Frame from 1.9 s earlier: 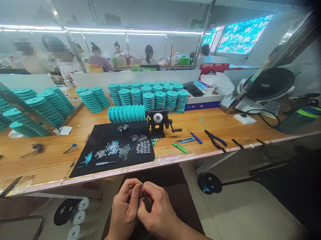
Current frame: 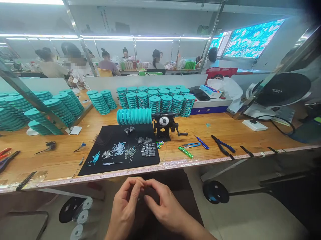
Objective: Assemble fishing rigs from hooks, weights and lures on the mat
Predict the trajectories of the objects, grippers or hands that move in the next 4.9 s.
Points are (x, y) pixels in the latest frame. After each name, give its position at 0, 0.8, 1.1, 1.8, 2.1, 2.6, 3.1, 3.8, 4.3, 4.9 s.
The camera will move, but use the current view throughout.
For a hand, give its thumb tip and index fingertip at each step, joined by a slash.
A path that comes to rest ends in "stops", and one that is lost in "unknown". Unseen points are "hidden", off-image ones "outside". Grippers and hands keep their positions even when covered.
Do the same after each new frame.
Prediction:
thin fishing line with small fittings: (142, 187) (151, 189) (156, 189) (156, 189) (156, 190) (149, 187) (155, 190) (154, 192) (152, 199) (152, 200)
small turquoise tube sleeve: hidden hidden hidden hidden hidden (141, 190) (155, 196) (145, 192) (147, 194) (148, 195)
left hand: (140, 184)/(141, 188) (115, 170)/(117, 171) (101, 159)/(102, 160) (94, 162)/(93, 166) (90, 162)/(90, 164) (140, 192)/(136, 192) (153, 203)/(147, 203) (145, 189)/(144, 191) (147, 192)/(144, 187) (149, 192)/(145, 188)
right hand: (146, 198)/(141, 193) (153, 186)/(154, 191) (158, 187)/(162, 194) (158, 186)/(162, 195) (159, 187)/(160, 195) (154, 189)/(152, 192) (154, 189)/(153, 190) (155, 189)/(157, 197) (156, 202)/(156, 209) (157, 204)/(157, 210)

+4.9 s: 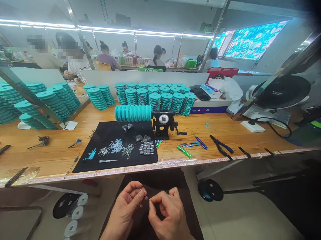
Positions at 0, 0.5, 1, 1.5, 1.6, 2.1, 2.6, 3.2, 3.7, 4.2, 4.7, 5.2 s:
left hand: (146, 191)/(142, 187) (147, 193)/(143, 188) (147, 192)/(141, 187) (147, 192)/(142, 187) (148, 193)/(142, 188) (147, 192)/(143, 188) (148, 193)/(143, 188) (148, 194)/(143, 189) (148, 193)/(144, 189) (149, 194)/(145, 190) (146, 194)/(144, 198) (147, 197)/(146, 198)
right hand: (154, 203)/(154, 210) (153, 202)/(152, 209) (156, 200)/(153, 208) (156, 200)/(153, 208) (156, 200)/(153, 208) (155, 199)/(153, 208) (155, 200)/(153, 208) (156, 201)/(154, 208) (155, 200)/(153, 208) (154, 200)/(152, 206) (151, 198)/(151, 203) (149, 194)/(153, 205)

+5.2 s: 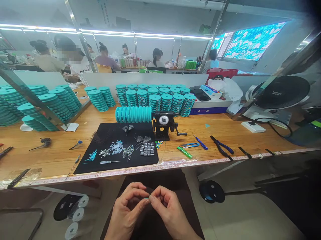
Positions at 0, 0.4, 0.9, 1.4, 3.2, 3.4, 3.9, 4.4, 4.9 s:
thin fishing line with small fittings: (149, 197) (149, 198) (152, 190) (151, 193) (156, 201) (156, 200) (152, 195) stops
small turquoise tube sleeve: (147, 198) (146, 198) (150, 189) (149, 191) (154, 199) (153, 198) (150, 194) (151, 193) hidden
small metal swivel: hidden hidden hidden hidden (131, 183) (133, 184) (147, 194) (150, 193) hidden
left hand: (148, 198)/(147, 199) (137, 195)/(141, 199) (101, 167)/(103, 167) (104, 153)/(102, 155) (130, 184)/(124, 180) (133, 188)/(125, 187) (144, 198)/(142, 203) (149, 200)/(149, 196) (149, 195)/(152, 198)
right hand: (150, 195)/(154, 206) (150, 196)/(153, 205) (152, 188)/(156, 198) (151, 190)/(156, 200) (156, 202)/(160, 213) (156, 200)/(160, 211) (153, 196)/(156, 205) (155, 192)/(157, 201) (154, 192)/(157, 203)

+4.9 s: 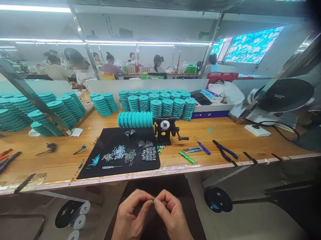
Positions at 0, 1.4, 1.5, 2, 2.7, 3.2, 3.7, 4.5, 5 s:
thin fishing line with small fittings: (153, 200) (154, 198) (152, 200) (152, 201) (151, 206) (149, 204) (155, 207) (151, 205) hidden
small turquoise tube sleeve: hidden hidden hidden (153, 201) (150, 202) (148, 203) (155, 208) (151, 207) hidden
left hand: (151, 202)/(154, 205) (155, 199)/(149, 211) (154, 199)/(150, 211) (153, 200)/(150, 211) (153, 209)/(148, 215) (149, 207)/(148, 217) (153, 209)/(151, 222) (151, 209)/(149, 218) unknown
right hand: (155, 199)/(159, 210) (160, 189)/(157, 193) (153, 202)/(154, 194) (151, 203)/(151, 202) (153, 206)/(154, 212) (151, 203)/(149, 203) (156, 193)/(155, 204) (154, 204)/(152, 207) unknown

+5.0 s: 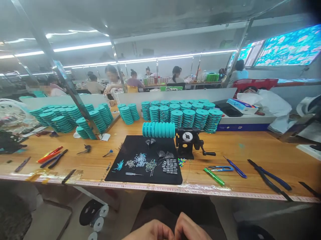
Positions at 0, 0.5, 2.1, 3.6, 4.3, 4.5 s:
thin fishing line with small fittings: hidden hidden (186, 194) (181, 182) (190, 186) (188, 187)

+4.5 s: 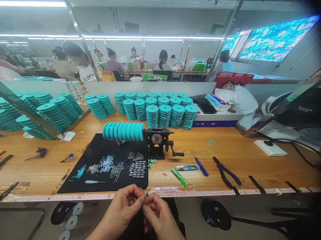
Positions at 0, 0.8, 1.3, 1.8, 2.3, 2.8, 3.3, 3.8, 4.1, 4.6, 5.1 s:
thin fishing line with small fittings: (145, 196) (147, 189) (150, 199) (149, 187) (155, 197) (151, 191) (155, 195) (147, 194) (150, 183) (141, 196) (146, 186)
small turquoise tube sleeve: (146, 195) (149, 197) (151, 199) hidden hidden hidden (153, 201) (148, 200) (146, 199) (141, 197) hidden
left hand: (148, 195)/(142, 203) (146, 198)/(145, 205) (152, 199)/(146, 206) (145, 198)/(152, 200) (152, 198)/(150, 206) (148, 200)/(154, 206) (152, 200)/(149, 207) (145, 198)/(146, 205) (144, 197)/(146, 202) (140, 199)/(138, 204) (143, 199)/(147, 205)
right hand: (143, 205)/(143, 208) (152, 180)/(150, 184) (147, 208)/(147, 212) (150, 186)/(148, 191) (158, 192)/(158, 200) (154, 193)/(150, 196) (159, 182)/(157, 189) (148, 201)/(144, 201) (145, 182)/(145, 186) (138, 206)/(139, 206) (144, 185)/(143, 188)

